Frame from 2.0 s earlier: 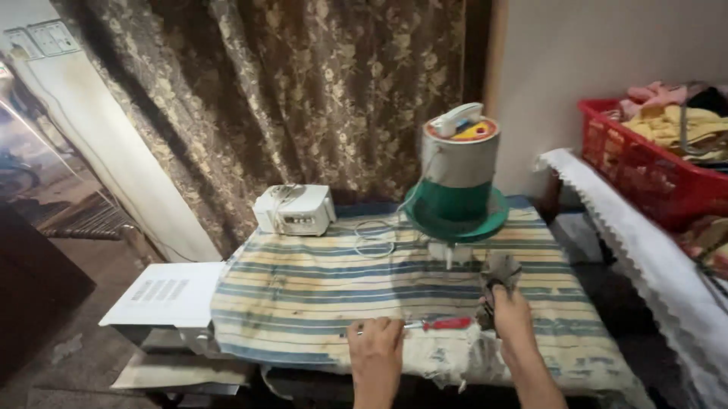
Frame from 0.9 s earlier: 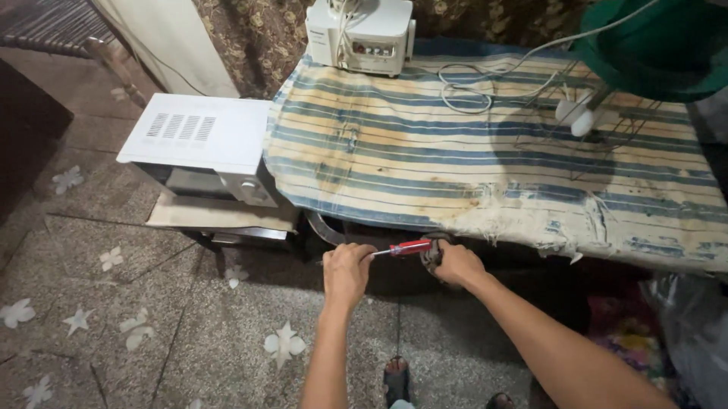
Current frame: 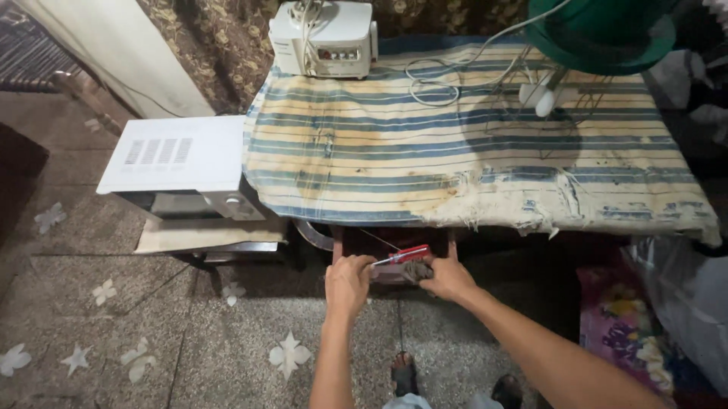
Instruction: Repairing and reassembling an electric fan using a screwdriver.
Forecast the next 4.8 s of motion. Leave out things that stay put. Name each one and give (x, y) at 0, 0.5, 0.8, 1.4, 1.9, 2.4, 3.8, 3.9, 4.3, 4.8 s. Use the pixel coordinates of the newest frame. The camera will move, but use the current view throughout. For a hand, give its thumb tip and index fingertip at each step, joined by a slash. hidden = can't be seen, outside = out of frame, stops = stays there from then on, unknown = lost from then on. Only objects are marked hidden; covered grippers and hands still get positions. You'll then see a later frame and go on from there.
red-handled screwdriver: (392, 258) (404, 226) (435, 196) (449, 157) (457, 139) (447, 142) (447, 142) (447, 142) (448, 149) (465, 126)
dark grey-brown rag: (416, 270) (433, 245) (465, 215) (471, 172) (504, 136) (490, 137) (520, 162) stops
light blue plug with white cord: hidden hidden hidden hidden (473, 79) (445, 99) (429, 107) (426, 110) (411, 118) (396, 108)
left hand: (371, 269)/(373, 262) (382, 237)/(382, 230) (412, 205)/(416, 196) (431, 159)/(437, 152) (469, 104)/(475, 98) (446, 113)/(442, 116) (429, 125)/(427, 106) (429, 127)/(423, 112) (403, 122)/(412, 133) (389, 112)/(398, 134)
right hand: (424, 283)/(425, 257) (433, 229)/(436, 242) (479, 183)/(460, 190) (483, 154)/(487, 157) (499, 134)/(515, 119) (485, 131)/(492, 120) (487, 159)/(483, 137) (479, 164)/(460, 141) (453, 163)/(456, 157) (471, 152)/(477, 137)

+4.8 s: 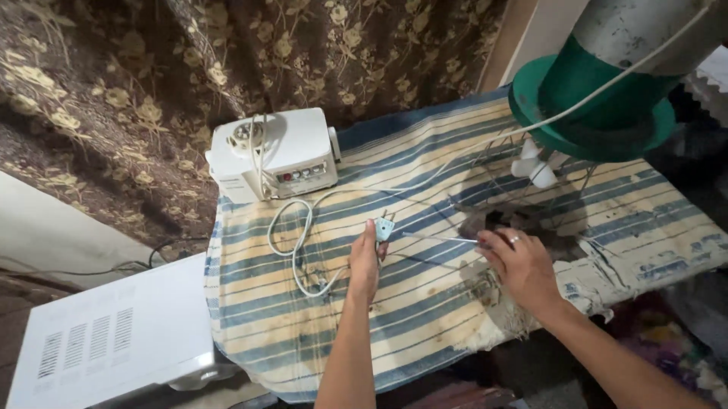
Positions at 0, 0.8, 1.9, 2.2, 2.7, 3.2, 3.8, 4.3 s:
red-handled screwdriver: (475, 241) (462, 252) (449, 255) (447, 247) (434, 248) stops
light blue plug with white cord: (383, 228) (387, 230) (385, 231) (377, 232) (377, 231) (381, 234) (410, 271) (406, 280)
left hand: (369, 223)/(385, 242) (374, 224)/(388, 243) (373, 226)/(388, 240) (362, 226)/(387, 235) (364, 229)/(386, 238) (370, 230)/(390, 241) (396, 247)/(405, 268) (397, 257)/(409, 272)
right hand: (481, 256)/(482, 238) (465, 264)/(470, 246) (475, 275)/(454, 252) (445, 256)/(452, 243) (441, 262)/(442, 247) (439, 265)/(439, 249) (424, 271)/(432, 236) (414, 292)/(410, 261)

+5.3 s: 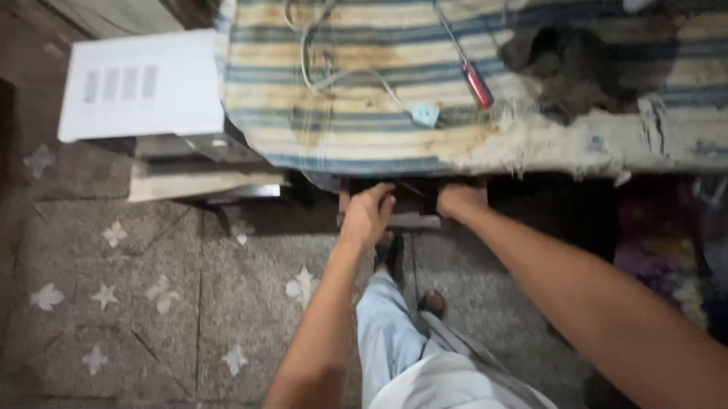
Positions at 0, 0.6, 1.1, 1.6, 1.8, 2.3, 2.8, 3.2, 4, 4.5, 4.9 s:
light blue plug with white cord: (424, 114) (424, 114) (422, 120) (402, 72) (392, 63) (394, 57) (385, 48) (389, 50) (398, 56) stops
blue-handled screwdriver: hidden hidden (512, 87) (483, 71) (465, 76) (471, 84) (462, 78) (456, 87) (459, 88) (440, 65) (437, 62)
left hand: (389, 196)/(390, 185) (384, 187)/(380, 177) (424, 124)/(426, 99) (402, 70)/(407, 72) (397, 70)/(397, 57) (376, 48)/(398, 62) (383, 54)/(398, 55) (389, 59)/(400, 57) (404, 70)/(406, 59) (402, 63)/(403, 54) (402, 64)/(405, 56)
right hand: (448, 206)/(450, 202) (427, 182)/(431, 170) (554, 40)/(563, 57) (519, 58)/(503, 75) (501, 69)/(488, 85) (509, 77)/(495, 97) (496, 74)/(483, 87) (487, 80)/(481, 88) (471, 99)/(481, 95) (446, 85)/(458, 61) (437, 78)/(453, 55)

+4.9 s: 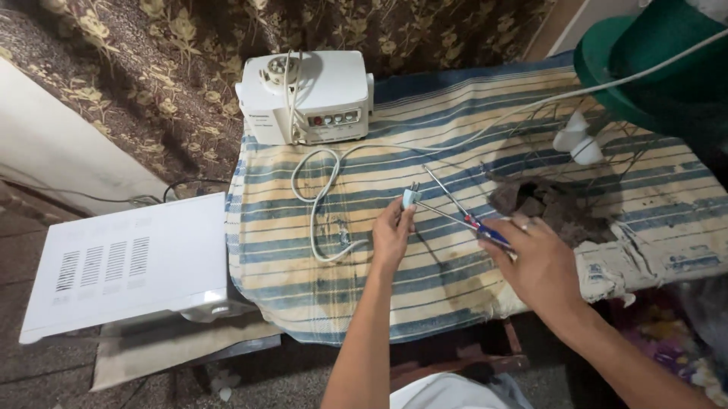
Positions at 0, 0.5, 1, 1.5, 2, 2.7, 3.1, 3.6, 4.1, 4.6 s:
light blue plug with white cord: (409, 199) (408, 199) (407, 197) (404, 197) (406, 198) (422, 204) (424, 213) (429, 207) (414, 205) (407, 200)
blue-handled screwdriver: (475, 228) (477, 226) (477, 229) (475, 232) (493, 237) (439, 202) (447, 202) (443, 204) (442, 218) (471, 244)
right hand: (481, 244)/(488, 221) (485, 238)/(497, 218) (503, 228)/(510, 229) (489, 237)/(493, 233) (497, 252)/(507, 235) (425, 211)/(426, 203) (424, 213)/(433, 202) (427, 214)/(429, 207) (444, 208)/(433, 213) (477, 255)/(479, 240)

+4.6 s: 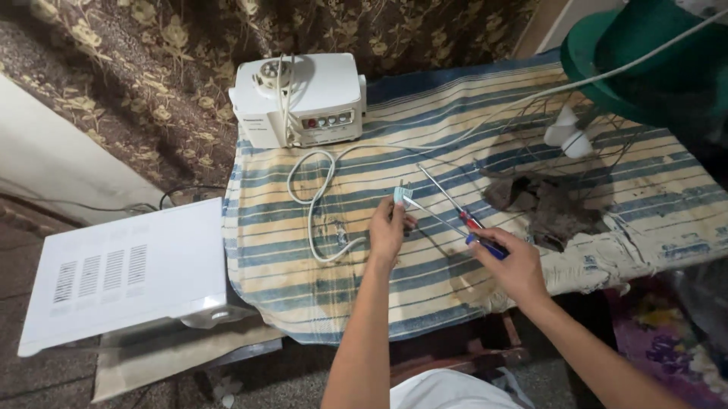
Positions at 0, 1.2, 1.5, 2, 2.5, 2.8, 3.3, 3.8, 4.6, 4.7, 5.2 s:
light blue plug with white cord: (402, 197) (407, 195) (401, 191) (407, 187) (406, 186) (410, 195) (414, 200) (415, 199) (388, 197) (386, 194) (384, 192)
blue-handled screwdriver: (466, 236) (472, 217) (470, 219) (481, 215) (445, 214) (426, 201) (426, 201) (426, 201) (454, 210) (459, 207) (460, 219)
left hand: (400, 201)/(405, 197) (405, 200)/(405, 193) (404, 200)/(405, 191) (398, 188)/(397, 178) (401, 190)/(397, 174) (400, 197)/(404, 188) (409, 204)/(411, 194) (408, 200)/(412, 195) (369, 191)/(395, 191) (367, 191)/(393, 191) (366, 188)/(388, 190)
right hand: (472, 247)/(475, 232) (483, 224)/(487, 207) (471, 227)/(483, 211) (483, 215)/(482, 213) (449, 223)/(456, 203) (414, 204)/(426, 185) (416, 207)/(417, 200) (415, 208)/(424, 193) (471, 220)/(472, 206) (481, 213)/(480, 208) (482, 223)/(482, 215)

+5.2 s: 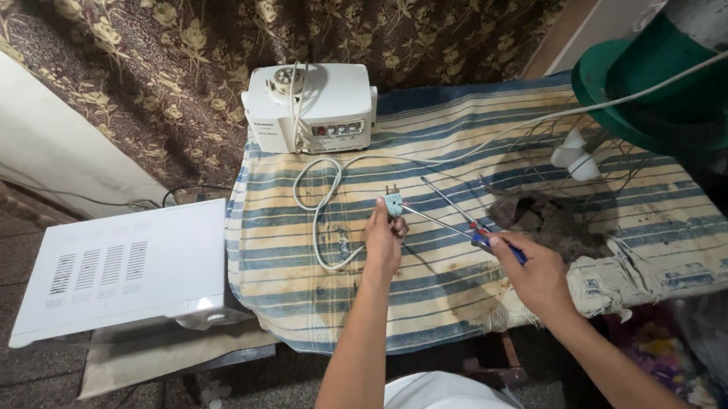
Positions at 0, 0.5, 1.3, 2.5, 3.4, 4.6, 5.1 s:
light blue plug with white cord: (394, 204) (397, 206) (395, 204) (396, 204) (418, 186) (415, 227) (419, 237)
blue-handled screwdriver: (471, 237) (468, 234) (464, 225) (471, 216) (478, 227) (474, 235) (474, 235)
left hand: (376, 200)/(397, 203) (384, 201)/(400, 198) (386, 201)/(400, 194) (386, 198)/(398, 189) (415, 196)/(418, 183) (395, 214)/(395, 181) (415, 243)/(413, 229)
right hand: (494, 243)/(494, 235) (489, 239)/(492, 234) (474, 234)/(493, 211) (478, 223)/(487, 202) (485, 243)/(490, 232) (432, 244)/(437, 216) (437, 236)/(437, 223)

